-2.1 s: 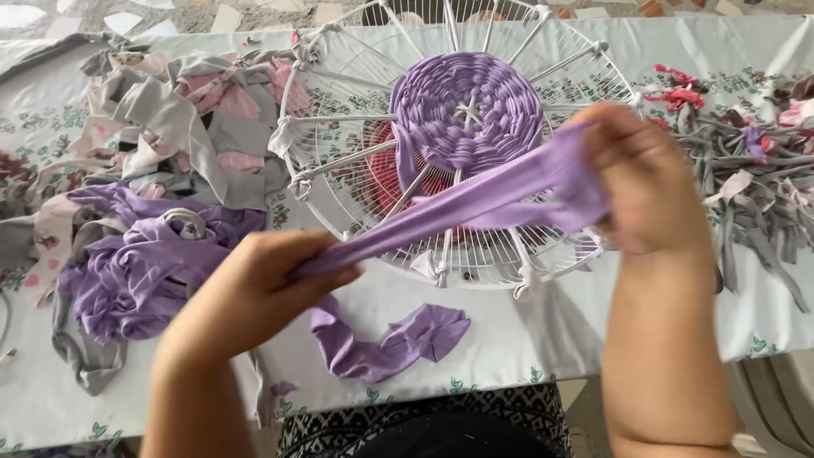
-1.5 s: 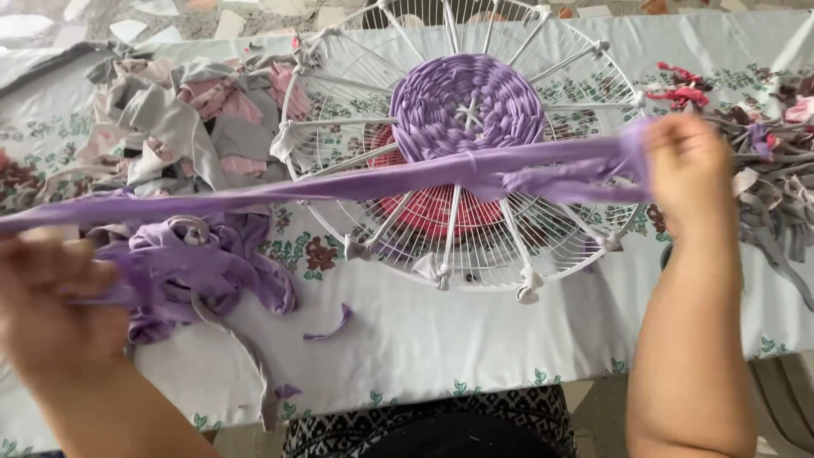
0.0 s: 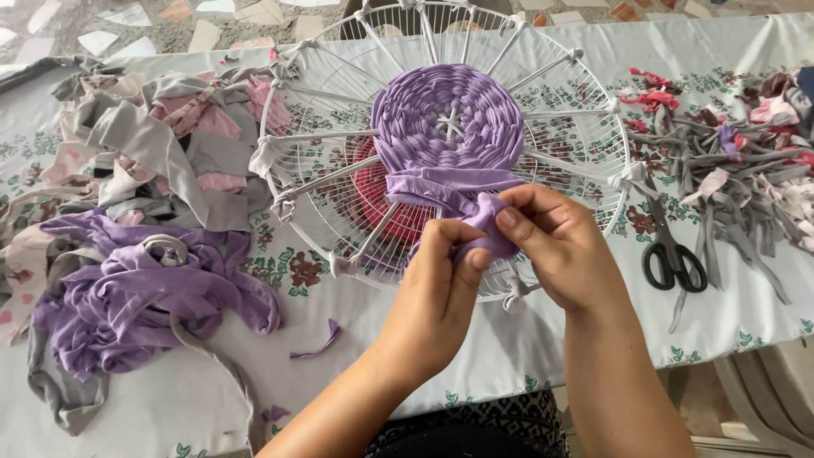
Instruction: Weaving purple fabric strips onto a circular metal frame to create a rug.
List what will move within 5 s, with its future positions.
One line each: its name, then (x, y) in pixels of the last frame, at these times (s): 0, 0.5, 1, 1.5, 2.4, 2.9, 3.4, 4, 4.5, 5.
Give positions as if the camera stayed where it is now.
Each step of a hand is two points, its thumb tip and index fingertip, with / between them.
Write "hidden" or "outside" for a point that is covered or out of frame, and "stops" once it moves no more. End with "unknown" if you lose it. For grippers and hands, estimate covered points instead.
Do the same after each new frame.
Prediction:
long purple fabric strip: (473, 210) (471, 221) (469, 221) (493, 237) (513, 215) (530, 214) (510, 219) (545, 163) (568, 214) (505, 197)
left hand: (483, 257)/(475, 243) (499, 253)/(487, 224) (460, 238)/(472, 229) (477, 266)/(477, 252) (443, 214)/(450, 198) (477, 217)/(492, 197) (507, 246)/(489, 227) (365, 175)/(371, 181) (456, 202)/(450, 206) (470, 195)/(468, 194)
right hand: (502, 221)/(493, 210) (495, 242)/(489, 245) (492, 253)/(487, 242) (609, 232)/(599, 216) (613, 235)/(600, 220) (652, 219)/(682, 174) (520, 238)/(531, 231) (715, 191)/(762, 158) (710, 238)/(710, 223) (523, 208)/(540, 164)

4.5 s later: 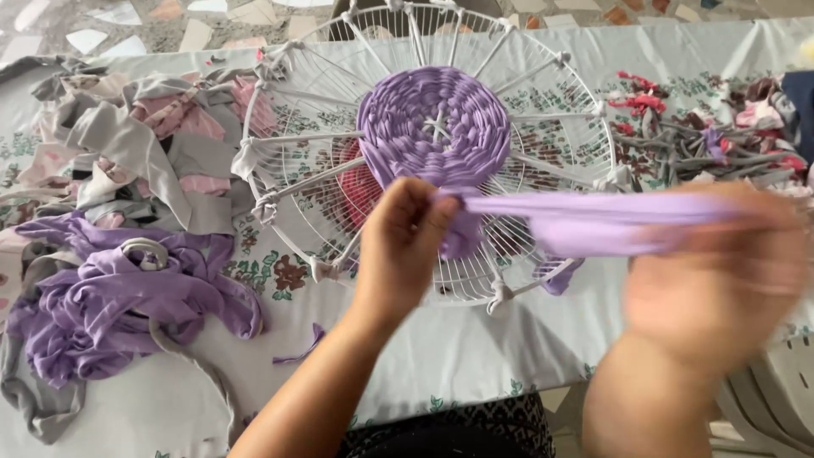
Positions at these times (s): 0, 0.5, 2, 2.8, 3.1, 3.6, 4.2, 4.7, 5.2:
long purple fabric strip: (560, 216) (497, 198) (522, 213) (571, 212) (562, 210) (570, 244) (602, 262) (627, 222) (448, 287)
round white wire frame with purple weaving: (434, 137) (434, 137) (434, 137) (434, 137) (434, 137) (435, 142) (434, 152) (442, 153) (442, 153)
left hand: (448, 204)/(442, 207) (462, 197)/(460, 196) (449, 225)/(464, 182) (429, 210)/(438, 199) (438, 220)/(456, 216) (483, 329)/(471, 281) (424, 331)/(428, 295) (420, 287)/(414, 265) (453, 286)/(448, 244)
right hand: (699, 240)/(700, 225) (515, 210)/(531, 166) (575, 202)/(560, 212) (675, 175)/(660, 207) (671, 174)/(661, 210) (563, 288)/(596, 210) (665, 269)/(657, 235) (718, 217)/(740, 192) (513, 250)/(495, 230)

